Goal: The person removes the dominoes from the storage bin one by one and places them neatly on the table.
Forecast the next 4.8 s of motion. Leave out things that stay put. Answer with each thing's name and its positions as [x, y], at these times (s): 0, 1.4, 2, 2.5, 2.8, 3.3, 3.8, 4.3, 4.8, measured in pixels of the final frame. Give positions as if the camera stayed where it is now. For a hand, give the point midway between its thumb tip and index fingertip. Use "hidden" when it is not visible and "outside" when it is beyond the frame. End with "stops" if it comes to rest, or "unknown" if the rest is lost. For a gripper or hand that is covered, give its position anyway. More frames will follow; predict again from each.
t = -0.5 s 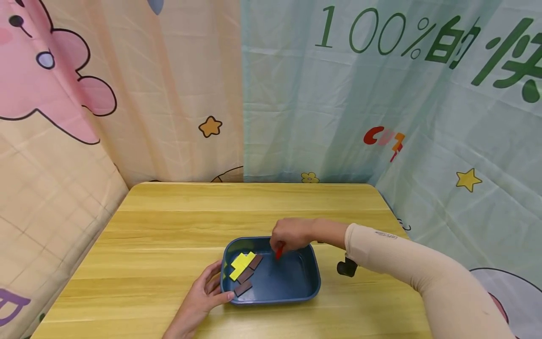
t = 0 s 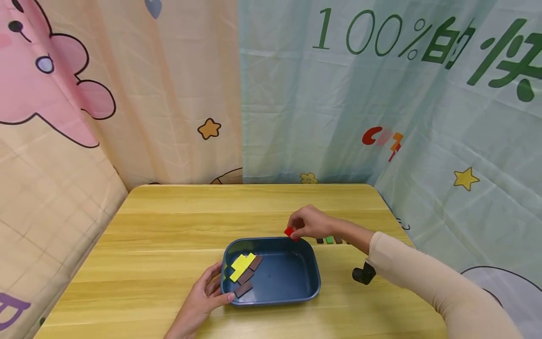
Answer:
red domino: [290, 232] [327, 251] [324, 253] stops
right hand: [288, 237] [324, 253] [323, 255] [323, 252] [319, 241] [302, 234] [281, 241] [258, 251] [241, 272]

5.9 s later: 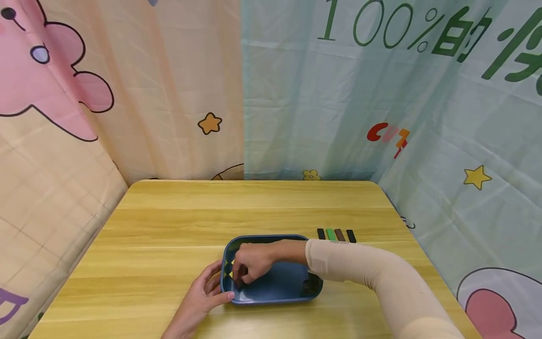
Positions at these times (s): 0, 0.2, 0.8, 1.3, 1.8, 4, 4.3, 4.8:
brown domino: [240, 282] [240, 280] [249, 262] [262, 249] [281, 244] [338, 253] stops
right hand: [237, 286] [238, 282] [248, 264] [262, 249] [281, 243] [339, 251] [338, 252] [339, 236]

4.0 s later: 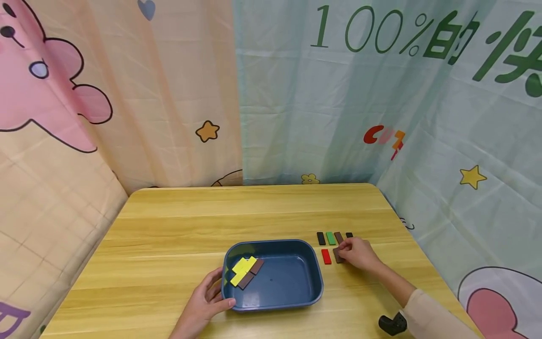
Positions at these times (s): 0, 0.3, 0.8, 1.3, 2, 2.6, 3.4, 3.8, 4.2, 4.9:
right hand: [339, 254] [338, 255] [339, 238] [328, 227] [309, 232] [291, 238] [258, 262] [255, 274] stops

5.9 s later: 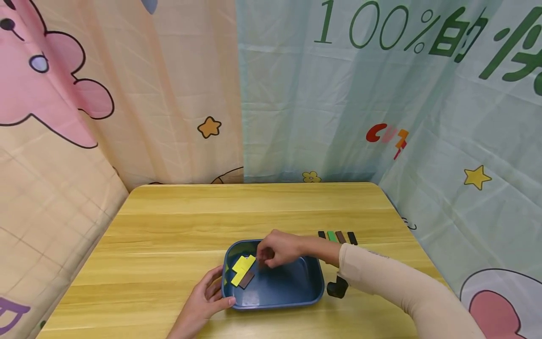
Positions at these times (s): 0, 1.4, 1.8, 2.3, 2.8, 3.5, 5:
brown domino: [261, 263] [302, 238] [320, 236] [339, 242] [347, 254] stops
right hand: [261, 265] [299, 236] [317, 233] [337, 240] [346, 254] [347, 255] [295, 241]

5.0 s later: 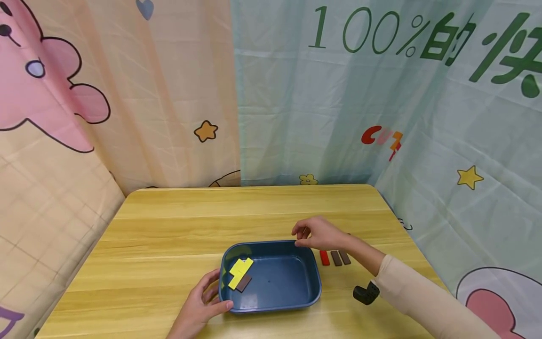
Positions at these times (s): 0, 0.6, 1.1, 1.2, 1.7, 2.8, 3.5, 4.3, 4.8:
yellow domino: [246, 266] [246, 266] [246, 266] [246, 266] [245, 267] [242, 268] [245, 262] [271, 245] [301, 240]
right hand: [292, 242] [262, 254] [246, 265] [245, 266] [241, 270] [244, 271] [245, 263] [272, 245] [302, 241]

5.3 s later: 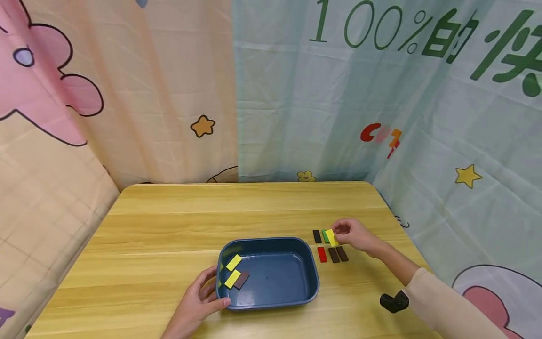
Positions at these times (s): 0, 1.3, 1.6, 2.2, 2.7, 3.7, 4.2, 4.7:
yellow domino: [331, 237] [354, 253] [353, 254] hidden hidden hidden [351, 249] [351, 249]
right hand: [331, 237] [355, 254] [355, 254] [330, 243] [307, 240] [250, 253] [238, 274] [236, 286]

